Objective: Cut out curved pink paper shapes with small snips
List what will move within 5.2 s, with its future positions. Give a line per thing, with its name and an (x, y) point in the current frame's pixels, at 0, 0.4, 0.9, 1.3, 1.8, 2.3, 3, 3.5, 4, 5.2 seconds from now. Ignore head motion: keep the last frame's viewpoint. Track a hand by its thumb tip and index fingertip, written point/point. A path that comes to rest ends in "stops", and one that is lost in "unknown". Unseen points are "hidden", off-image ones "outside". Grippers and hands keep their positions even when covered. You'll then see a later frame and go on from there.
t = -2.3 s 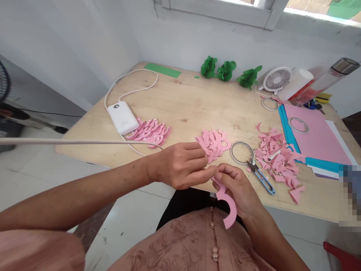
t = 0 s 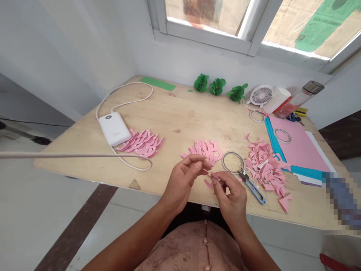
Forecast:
curved pink paper cutout: (212, 181) (215, 181) (212, 190) (211, 182) (211, 176) (210, 176) (205, 174) hidden hidden (207, 170)
small blue-handled snips: (252, 187) (252, 187) (252, 187) (252, 187) (251, 181) (248, 180) (233, 181) (225, 184) (224, 187) (223, 188)
left hand: (203, 163)/(205, 160) (200, 164)/(202, 161) (217, 178)/(217, 179) (215, 172)/(213, 172) (213, 175)/(210, 178) (211, 174)/(209, 173) (207, 170)/(200, 162) (205, 173)/(215, 172) (213, 177)/(217, 180) (209, 167)/(210, 170)
right hand: (214, 179)/(209, 180) (220, 186)/(215, 179) (213, 179)/(210, 183) (212, 182)/(211, 186) (244, 179)/(244, 177) (244, 182)/(248, 178) (230, 183)/(232, 178) (224, 188)/(224, 182) (221, 190)/(221, 185) (221, 191)/(221, 186)

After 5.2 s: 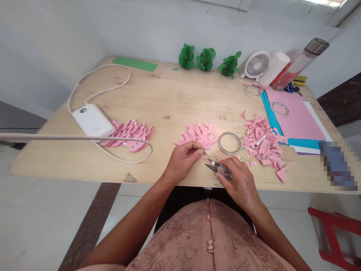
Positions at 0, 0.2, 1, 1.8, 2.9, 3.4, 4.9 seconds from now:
curved pink paper cutout: (202, 154) (203, 153) (210, 159) (208, 152) (211, 151) (213, 150) (214, 148)
left hand: (204, 151)/(205, 154) (204, 152)/(206, 148) (207, 162)/(218, 155) (212, 156)/(211, 145) (214, 156)/(215, 146) (215, 155)/(217, 145) (215, 154)/(218, 144)

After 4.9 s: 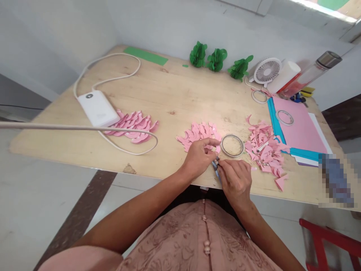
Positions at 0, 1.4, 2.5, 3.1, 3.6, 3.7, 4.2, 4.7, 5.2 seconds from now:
small blue-handled snips: (217, 169) (217, 170) (220, 174) (220, 175) (220, 175) (220, 175) (220, 176) (221, 177) (223, 173)
right hand: (221, 167)/(218, 164) (222, 165)/(220, 167) (226, 167)/(223, 166) (226, 166)/(223, 166) (225, 166)/(222, 165) (225, 166)/(222, 166) (226, 166)/(223, 166) (226, 170)/(224, 170) (233, 173)/(230, 172)

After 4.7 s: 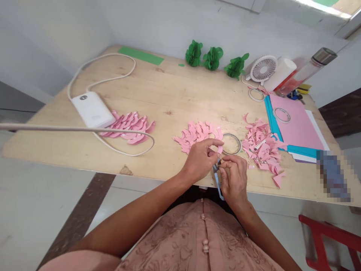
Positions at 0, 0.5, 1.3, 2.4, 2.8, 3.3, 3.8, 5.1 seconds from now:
curved pink paper cutout: (219, 150) (219, 148) (245, 139) (219, 155) (219, 157) stops
small blue-handled snips: (218, 176) (220, 172) (245, 158) (240, 155) stops
left hand: (216, 155)/(223, 144) (218, 152)/(224, 144) (244, 143)/(253, 136) (214, 163)/(222, 145) (213, 164)/(216, 141) (212, 164)/(216, 141) (214, 164)/(217, 144) (214, 160)/(213, 142)
right hand: (223, 169)/(221, 169) (230, 172)/(227, 171) (254, 172)/(252, 171) (226, 163)/(226, 165) (228, 162)/(227, 164) (226, 163)/(226, 164) (223, 163)/(223, 163) (221, 166)/(219, 166)

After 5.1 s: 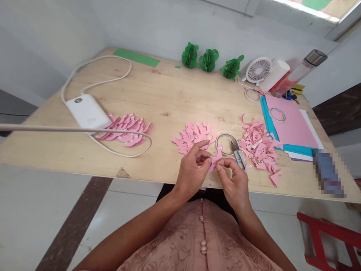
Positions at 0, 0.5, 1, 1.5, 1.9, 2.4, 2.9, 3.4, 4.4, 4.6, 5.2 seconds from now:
left hand: (211, 161)/(210, 143) (213, 161)/(213, 144) (213, 162)/(213, 143) (213, 162)/(214, 143) (214, 163)/(214, 145) (215, 162)/(211, 143) (216, 162)/(212, 144) (217, 162)/(213, 144) (219, 165)/(215, 145) (219, 164)/(216, 144) (219, 168)/(216, 145)

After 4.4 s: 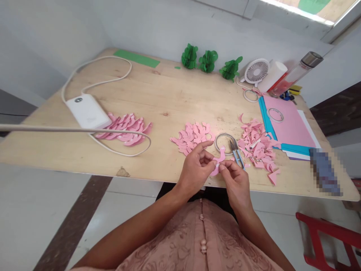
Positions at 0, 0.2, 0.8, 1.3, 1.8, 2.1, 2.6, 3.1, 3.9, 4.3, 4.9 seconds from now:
curved pink paper cutout: (218, 163) (218, 163) (218, 163) (219, 164) (220, 169) (220, 169) (219, 161) (226, 153) (229, 151) stops
left hand: (218, 163)/(214, 143) (218, 163)/(215, 143) (218, 166)/(215, 144) (218, 167)/(214, 145) (220, 172)/(213, 147) (220, 173)/(215, 150) (220, 163)/(213, 143) (222, 165)/(214, 146) (222, 166)/(224, 155) (221, 163)/(220, 149) (223, 161)/(222, 151)
right hand: (220, 165)/(218, 167) (220, 165)/(218, 167) (220, 166)/(219, 168) (220, 167)/(220, 170) (223, 171)/(221, 176) (221, 173)/(220, 176) (220, 171)/(218, 174) (226, 161)/(225, 164) (233, 158)/(227, 155) (232, 160)/(229, 160) (226, 160)/(225, 161)

